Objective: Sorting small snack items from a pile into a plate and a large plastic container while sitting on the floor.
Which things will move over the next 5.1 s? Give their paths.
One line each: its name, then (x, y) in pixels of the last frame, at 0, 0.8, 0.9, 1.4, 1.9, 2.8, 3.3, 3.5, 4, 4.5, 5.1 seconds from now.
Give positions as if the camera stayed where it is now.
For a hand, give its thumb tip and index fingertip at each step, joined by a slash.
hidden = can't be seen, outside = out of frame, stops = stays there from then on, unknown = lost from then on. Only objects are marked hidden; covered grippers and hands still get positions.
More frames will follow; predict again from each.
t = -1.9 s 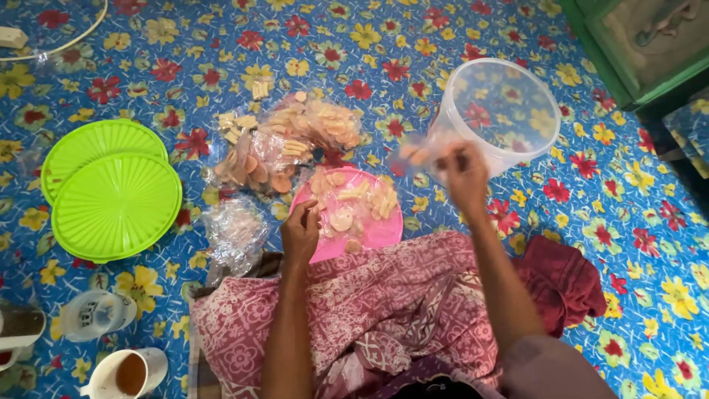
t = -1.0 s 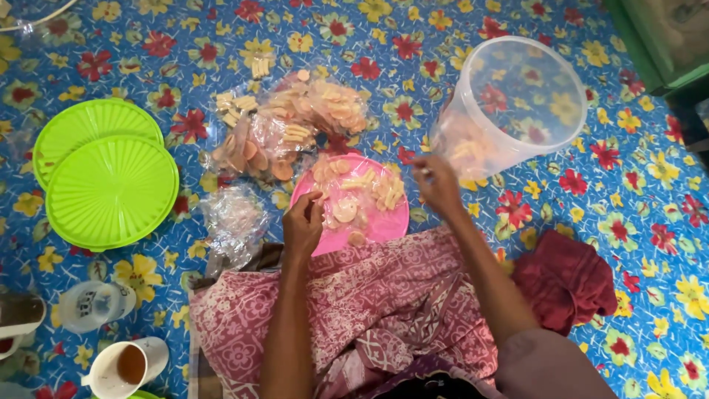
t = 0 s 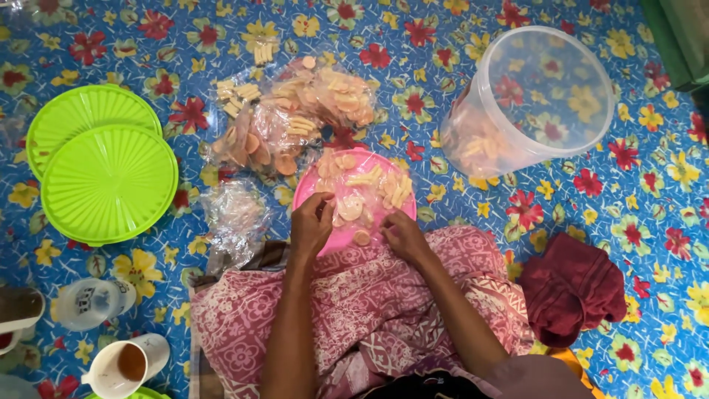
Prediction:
small clear snack packet: (363, 233) (359, 206) (357, 208) (356, 221) (355, 221) (352, 212) (351, 211) (350, 213) (353, 220) (356, 224) (352, 216)
left hand: (333, 202)/(334, 194) (351, 214)/(348, 204) (352, 218)/(349, 211) (353, 226)/(352, 222) (353, 224)/(350, 220) (340, 215)/(341, 212) (346, 216)/(344, 215) (349, 219)/(347, 219) stops
right hand: (381, 233)/(382, 228) (392, 197)/(394, 198) (385, 200)/(387, 199) (366, 222)/(368, 203) (365, 224)/(364, 220) (367, 213)/(369, 212) (360, 220)/(361, 213) (355, 220)/(355, 216) (365, 222)/(367, 220) (370, 225)/(371, 218) (357, 221)/(358, 220)

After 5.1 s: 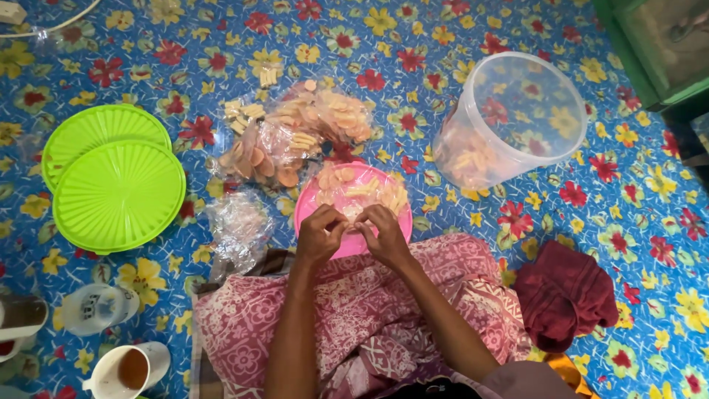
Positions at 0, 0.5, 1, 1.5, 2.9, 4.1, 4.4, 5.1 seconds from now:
small clear snack packet: (352, 216) (353, 215) (353, 216) (358, 222) (476, 162) hidden hidden hidden
left hand: (349, 223)/(347, 223) (342, 217)/(341, 217) (344, 216)/(343, 215) (341, 212)/(343, 215) (333, 217)/(332, 215) (331, 209)/(330, 207) (330, 212)/(330, 209) (337, 212)/(336, 206)
right hand: (356, 225)/(357, 224) (367, 221)/(369, 221) (366, 224)/(366, 222) (374, 224)/(377, 223) (501, 152)/(504, 142) (354, 246)/(365, 248) (361, 249)/(369, 250) (386, 211)/(385, 207)

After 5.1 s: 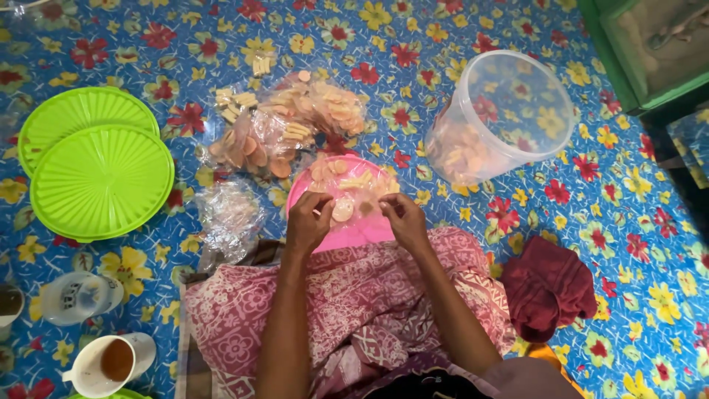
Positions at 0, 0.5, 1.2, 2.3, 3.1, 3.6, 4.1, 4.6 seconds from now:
small clear snack packet: (364, 208) (353, 216) (349, 207) (346, 202) (354, 208) (351, 210) (351, 207) (351, 204)
left hand: (334, 203)/(333, 197) (349, 214)/(348, 212) (349, 215)/(347, 217) (347, 212)/(347, 211) (336, 208)/(334, 208) (352, 222)/(349, 221) (345, 214)/(342, 214) (340, 206)/(338, 205)
right hand: (381, 204)/(380, 199) (362, 217)/(362, 211) (351, 218)/(353, 216) (349, 216)/(350, 213) (375, 217)/(376, 215) (353, 222)/(354, 219) (355, 218)/(357, 218) (365, 211)/(367, 209)

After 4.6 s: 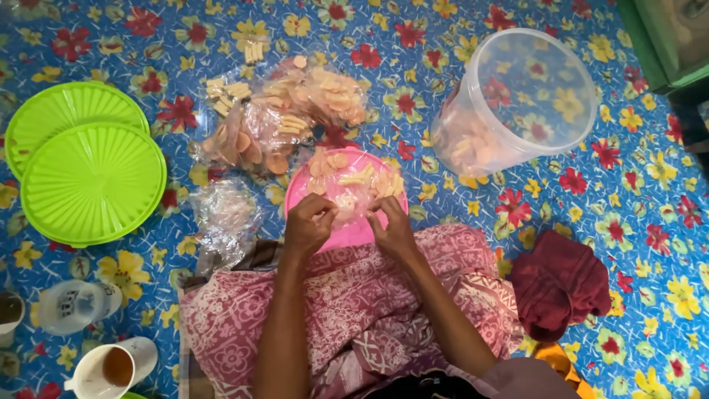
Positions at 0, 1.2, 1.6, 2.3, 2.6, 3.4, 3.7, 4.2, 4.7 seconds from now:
small clear snack packet: (351, 206) (353, 210) (352, 215) (447, 158) (537, 112) hidden hidden hidden hidden
right hand: (366, 213)/(368, 210) (374, 220)/(376, 219) (364, 226)/(365, 222) (472, 163)/(471, 166) (576, 113)/(580, 113) (450, 156)/(449, 148) (377, 209)/(374, 199) (364, 218)/(354, 205) (336, 214)/(338, 197)

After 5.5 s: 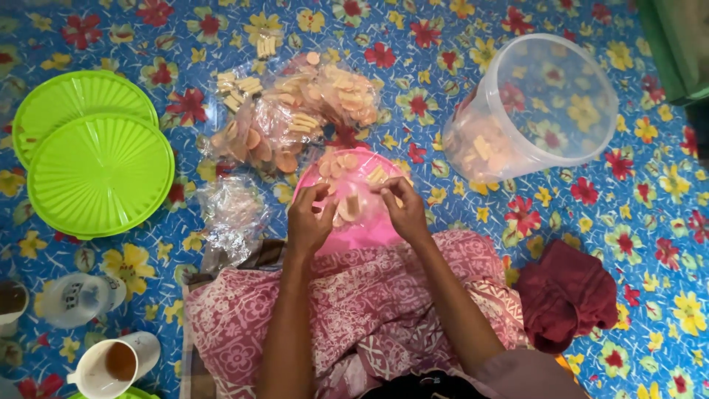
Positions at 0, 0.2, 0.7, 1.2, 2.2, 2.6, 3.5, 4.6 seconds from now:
small clear snack packet: (352, 205) (355, 210) (360, 219) (358, 218) (360, 209) (353, 210) (358, 216) (354, 210)
left hand: (337, 200)/(329, 186) (345, 205)/(338, 185) (353, 219)/(353, 218) (356, 223)/(355, 222) (345, 209)/(345, 207) (353, 218)/(353, 216) (344, 214)/(340, 214) (350, 214)/(347, 215)
right hand: (382, 191)/(379, 188) (384, 201)/(382, 198) (369, 223)/(369, 210) (359, 223)/(361, 222) (381, 214)/(383, 209) (356, 219)/(357, 216) (378, 224)/(381, 224) (364, 219)/(366, 220)

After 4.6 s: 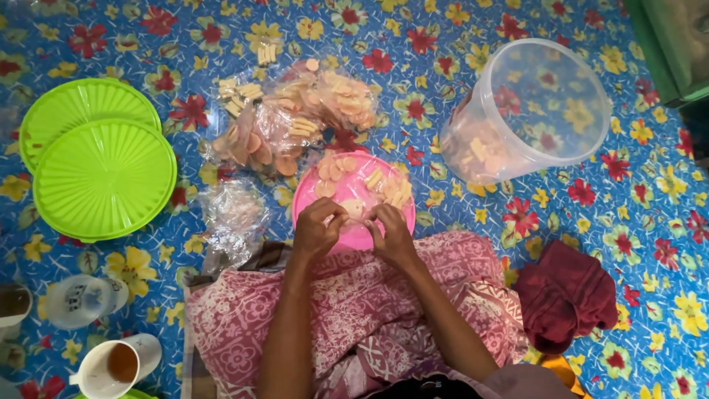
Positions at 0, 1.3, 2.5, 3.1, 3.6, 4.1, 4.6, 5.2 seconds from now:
small clear snack packet: (353, 212) (354, 215) (366, 219) (578, 81) hidden hidden hidden hidden
left hand: (349, 216)/(346, 217) (349, 219)/(347, 219) (350, 214)/(356, 210) (345, 208)/(348, 198) (347, 202)/(348, 195) (341, 203)/(341, 197) (328, 203)/(329, 196) (324, 200)/(327, 193)
right hand: (364, 221)/(366, 222) (361, 227)/(362, 226) (389, 229)/(391, 229) (595, 95)/(600, 96) (530, 94)/(541, 88) (457, 172)/(454, 165) (384, 234)/(382, 221) (377, 215)/(372, 196)

